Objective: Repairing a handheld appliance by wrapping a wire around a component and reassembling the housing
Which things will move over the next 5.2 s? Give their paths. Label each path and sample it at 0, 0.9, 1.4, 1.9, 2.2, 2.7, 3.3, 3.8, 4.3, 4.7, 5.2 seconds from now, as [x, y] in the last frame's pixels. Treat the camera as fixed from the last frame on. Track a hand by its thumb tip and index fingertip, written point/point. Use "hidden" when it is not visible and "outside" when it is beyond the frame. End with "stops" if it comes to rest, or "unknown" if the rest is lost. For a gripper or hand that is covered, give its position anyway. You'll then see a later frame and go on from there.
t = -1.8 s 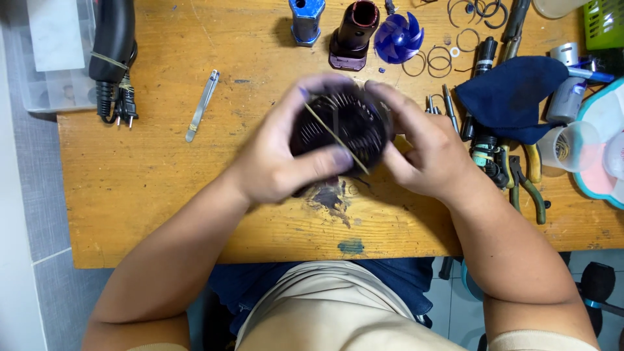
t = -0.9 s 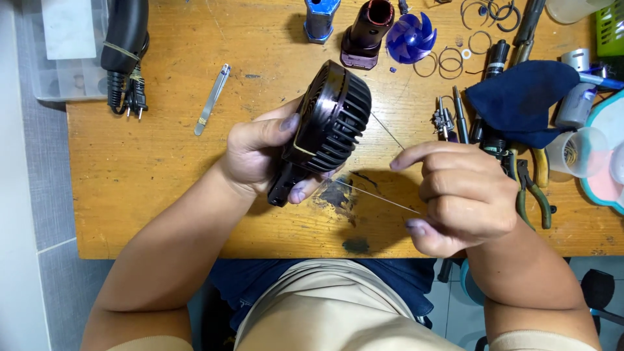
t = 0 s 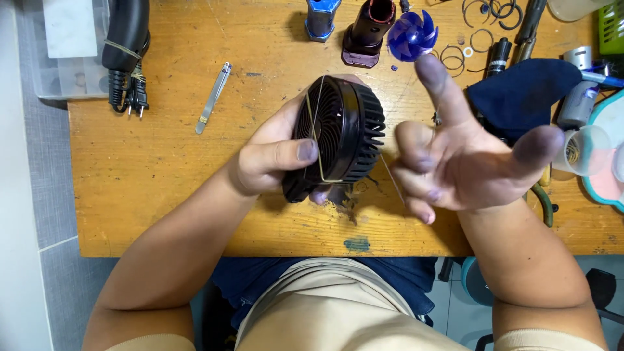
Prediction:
black handheld fan: [333, 137] [354, 125] [347, 107] [347, 104] [340, 100] [344, 103] [357, 104] [368, 125] [372, 141] [369, 135] [363, 124]
thin rubber band: [390, 168] [413, 136] [408, 127] [399, 123] [401, 125] [407, 122] [415, 119] [434, 114] [427, 135] [420, 137] [416, 136]
left hand: [315, 152]/[359, 91] [347, 131]/[365, 96] [345, 103]/[354, 99] [344, 96]/[352, 96] [335, 86]/[356, 104] [341, 94]/[355, 97] [362, 125]/[336, 97] [362, 145]/[354, 104] [366, 163]/[364, 114] [368, 153]/[365, 110] [355, 149]/[353, 102]
right hand: [557, 135]/[427, 65] [514, 124]/[400, 60] [503, 102]/[392, 64] [483, 94]/[384, 69] [489, 89]/[385, 67] [501, 85]/[389, 63] [525, 85]/[401, 61] [556, 141]/[413, 83] [516, 190]/[397, 113] [503, 198]/[394, 130] [493, 199]/[392, 130]

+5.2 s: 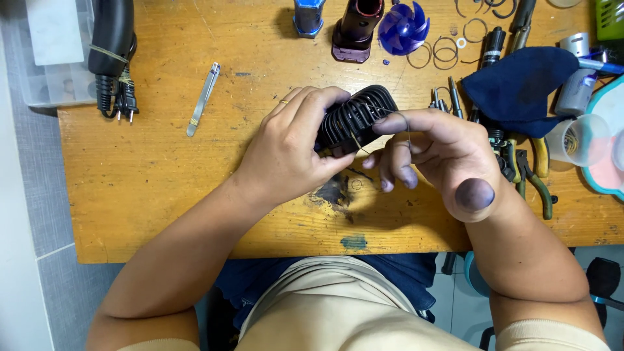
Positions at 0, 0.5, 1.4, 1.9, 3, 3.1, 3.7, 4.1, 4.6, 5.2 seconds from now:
black handheld fan: [355, 120] [358, 126] [348, 110] [331, 96] [337, 105] [340, 109] [352, 183] [361, 217] [361, 203] [350, 194]
thin rubber band: [406, 132] [412, 127] [380, 130] [391, 119] [387, 126] [389, 128] [396, 184] [390, 202] [386, 188] [377, 174]
left hand: [348, 146]/[343, 98] [372, 152]/[348, 102] [345, 132]/[330, 88] [341, 119]/[314, 81] [342, 126]/[316, 90] [345, 130]/[320, 94] [356, 203]/[341, 174] [361, 226]/[364, 216] [356, 227]/[371, 196] [340, 215]/[380, 167]
right hand: [484, 194]/[383, 126] [503, 178]/[392, 120] [468, 188]/[384, 144] [433, 134]/[423, 102] [416, 139]/[427, 166] [410, 150]/[425, 170] [422, 199]/[427, 199] [472, 214]/[452, 205] [463, 199]/[426, 192] [463, 209]/[415, 183]

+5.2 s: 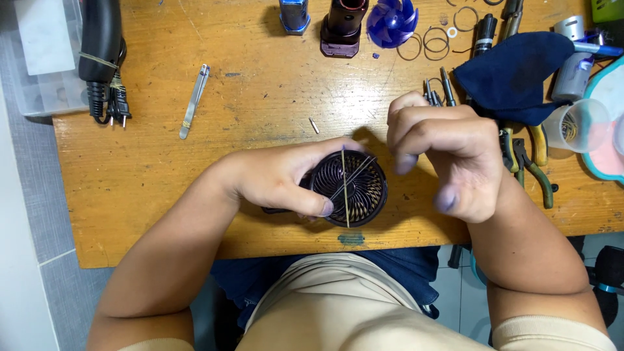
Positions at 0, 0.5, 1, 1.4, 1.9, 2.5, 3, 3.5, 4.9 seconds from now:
black handheld fan: [341, 189] [337, 177] [345, 168] [344, 164] [342, 159] [337, 173] [341, 153] [336, 147] [356, 153]
thin rubber band: [362, 168] [349, 157] [355, 139] [355, 136] [350, 132] [350, 143] [347, 126] [341, 120] [377, 142]
left hand: [331, 211]/[371, 162] [327, 194]/[362, 161] [334, 180]/[370, 107] [338, 179]/[369, 120] [336, 173]/[361, 113] [327, 188]/[364, 131] [332, 166]/[356, 108] [332, 162]/[348, 99] [353, 182]/[354, 114]
right hand: [445, 199]/[402, 175] [428, 237]/[354, 146] [367, 214]/[357, 137] [367, 209]/[363, 141] [363, 200]/[361, 141] [432, 196]/[374, 147] [365, 192]/[358, 137] [367, 182]/[363, 128] [397, 122]/[372, 121]

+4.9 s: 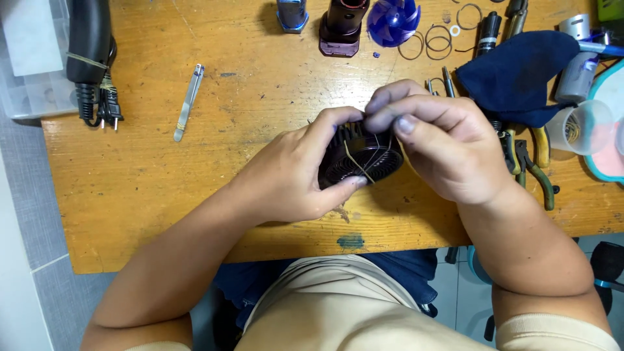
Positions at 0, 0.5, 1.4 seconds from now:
black handheld fan: [359, 156] [352, 144] [354, 124]
thin rubber band: [381, 146] [375, 138] [372, 131]
left hand: [356, 185]/[357, 116] [349, 171]/[350, 107] [343, 157]/[345, 95]
right hand: [402, 126]/[376, 124] [384, 140]/[359, 121] [382, 134]/[383, 132]

